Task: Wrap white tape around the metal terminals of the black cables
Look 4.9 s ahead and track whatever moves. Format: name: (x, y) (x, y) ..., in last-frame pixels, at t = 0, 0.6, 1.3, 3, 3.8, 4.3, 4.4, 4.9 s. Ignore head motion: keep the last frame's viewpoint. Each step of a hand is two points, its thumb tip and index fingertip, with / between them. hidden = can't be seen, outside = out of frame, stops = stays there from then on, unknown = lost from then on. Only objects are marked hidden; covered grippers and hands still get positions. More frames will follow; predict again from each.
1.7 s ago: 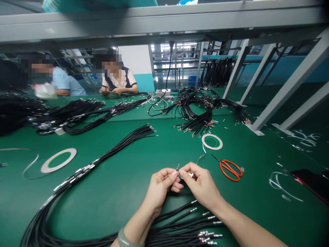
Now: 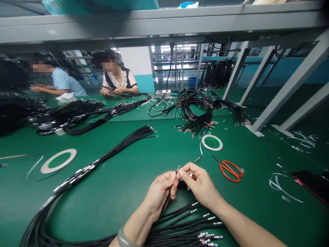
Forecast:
bundle of black cables: (64, 186) (64, 186) (64, 186) outside outside outside outside (49, 230)
single black cable: (172, 187) (175, 180) (172, 180) hidden hidden hidden hidden hidden
white tape strip: (190, 174) (191, 171) (194, 174) (169, 168) (195, 179) (196, 194) (197, 192) (175, 176)
left hand: (180, 175)/(180, 179) (183, 176)/(183, 177) (181, 178)/(182, 177) (92, 127)/(93, 117) unknown
right hand: (180, 171)/(181, 178) (189, 159)/(187, 164) (182, 167)/(187, 169) (145, 188)/(148, 179) (173, 219)/(166, 217) (179, 234)/(180, 231) (180, 235)/(183, 233) (153, 200)/(145, 195)

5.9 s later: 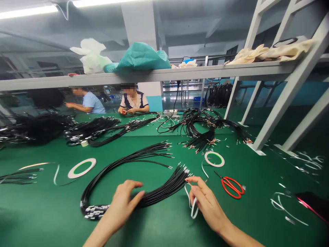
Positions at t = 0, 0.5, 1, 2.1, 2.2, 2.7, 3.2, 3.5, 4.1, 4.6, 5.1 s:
bundle of black cables: (94, 212) (103, 203) (106, 200) stops
single black cable: hidden hidden hidden (152, 203) (152, 205) (152, 206) (152, 206) (152, 205) (151, 205) (151, 205) (143, 206)
white tape strip: (189, 193) (193, 202) (198, 178) (198, 178) (195, 179) (193, 179) (193, 179) (193, 182) (188, 187) (188, 187) (206, 177)
folded white tape backing scrap: hidden hidden hidden hidden hidden hidden hidden hidden hidden (189, 203) (180, 192)
left hand: (146, 193)/(145, 191) (190, 191)/(190, 195) (171, 187)/(168, 180) (186, 187)/(187, 188) (186, 186)/(188, 191) (187, 188)/(189, 197) (189, 191)/(191, 196) (185, 188)/(186, 184) (185, 188)/(187, 186) (181, 184)/(183, 187) (171, 176)/(170, 176)
right hand: (194, 185)/(187, 181) (189, 189)/(183, 184) (204, 173)/(200, 173) (201, 175)/(199, 181) (200, 176)/(197, 180) (191, 183)/(189, 185) (190, 184)/(190, 189) (196, 181)/(191, 184) (190, 189)/(186, 192) (192, 186)/(193, 195) (212, 169)/(211, 171)

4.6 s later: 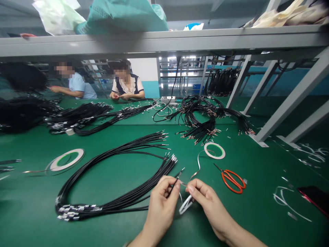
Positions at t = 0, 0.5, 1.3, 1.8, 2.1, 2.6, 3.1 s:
single black cable: (141, 209) (131, 210) (139, 208) (145, 210) (143, 209) (144, 210) (141, 209)
white tape strip: (186, 185) (206, 173) (216, 165) (193, 185) (193, 186) (191, 191) (186, 191)
folded white tape backing scrap: (186, 204) (176, 191) hidden hidden hidden hidden hidden
left hand: (178, 182)/(180, 185) (166, 173)/(165, 172) (173, 178)/(174, 175) (200, 212)/(193, 195) (198, 207)/(193, 196) (196, 205)/(195, 198) (189, 195)/(187, 190)
right hand: (190, 184)/(190, 194) (214, 164)/(211, 167) (230, 156)/(226, 159) (206, 174)/(198, 175) (205, 175)/(197, 176) (197, 181)/(191, 178) (194, 186)/(187, 189)

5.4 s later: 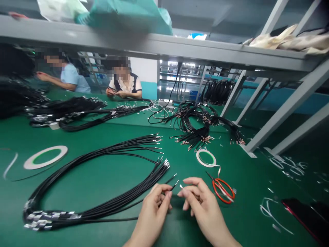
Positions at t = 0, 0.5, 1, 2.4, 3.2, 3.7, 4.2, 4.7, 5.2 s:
single black cable: (129, 219) (131, 217) (131, 217) (133, 217) (132, 218) (133, 218) (135, 214) stops
white tape strip: (182, 187) (179, 192) (179, 191) (180, 192) stops
left hand: (173, 193)/(174, 189) (174, 196)/(178, 191) (174, 198)/(179, 195) (173, 200)/(178, 197) (174, 197)/(178, 187) (175, 197)/(178, 188) (177, 196)/(183, 191) (175, 198)/(177, 189) (176, 200)/(179, 193)
right hand: (187, 190)/(184, 185) (180, 192)/(179, 183) (180, 193)/(177, 191) (182, 189)/(180, 196) (180, 193)/(175, 188) (182, 193)/(175, 189) (183, 192)/(180, 199) stops

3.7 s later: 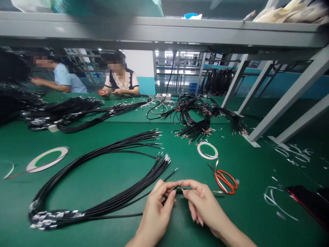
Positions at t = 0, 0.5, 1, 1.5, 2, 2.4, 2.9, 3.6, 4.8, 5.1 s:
left hand: (175, 192)/(178, 182) (176, 191)/(182, 186) (176, 193)/(177, 184) (176, 195)/(179, 188) (177, 195)/(183, 189) (179, 191)/(181, 189) (181, 186)/(181, 190) (181, 189)/(182, 187) (179, 186)/(177, 181) (177, 185)/(176, 182)
right hand: (182, 188)/(176, 184) (183, 187)/(180, 194) (183, 190)/(181, 198) (182, 189)/(181, 196) (183, 190)/(180, 196) (183, 189)/(180, 197) (181, 191)/(180, 199) (181, 189)/(179, 197) (180, 186)/(176, 181) (180, 186)/(176, 186)

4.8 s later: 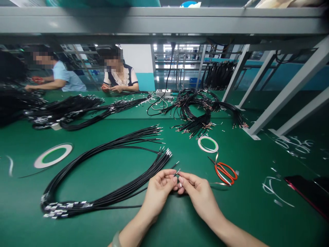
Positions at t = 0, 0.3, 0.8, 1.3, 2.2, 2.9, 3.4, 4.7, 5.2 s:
single black cable: (134, 207) (134, 206) (133, 207) (132, 208) (128, 209) (118, 211) (115, 212) (130, 209) (125, 212)
white tape strip: (180, 182) (179, 183) (181, 185) (181, 186) (179, 183) (177, 182) (176, 182) (185, 166) (185, 164)
left hand: (180, 178)/(178, 173) (178, 176)/(176, 174) (178, 176)/(176, 178) (180, 176)/(178, 182) (178, 176)/(177, 188) (176, 186)/(173, 188) (176, 189)/(173, 189) (180, 180)/(179, 181) (180, 182)/(181, 191)
right hand: (181, 178)/(176, 174) (181, 177)/(177, 177) (181, 177)/(179, 182) (181, 177)/(180, 184) (180, 177)/(177, 182) (179, 178)/(175, 181) (178, 180)/(176, 182) (181, 174)/(185, 160) (183, 172)/(186, 158)

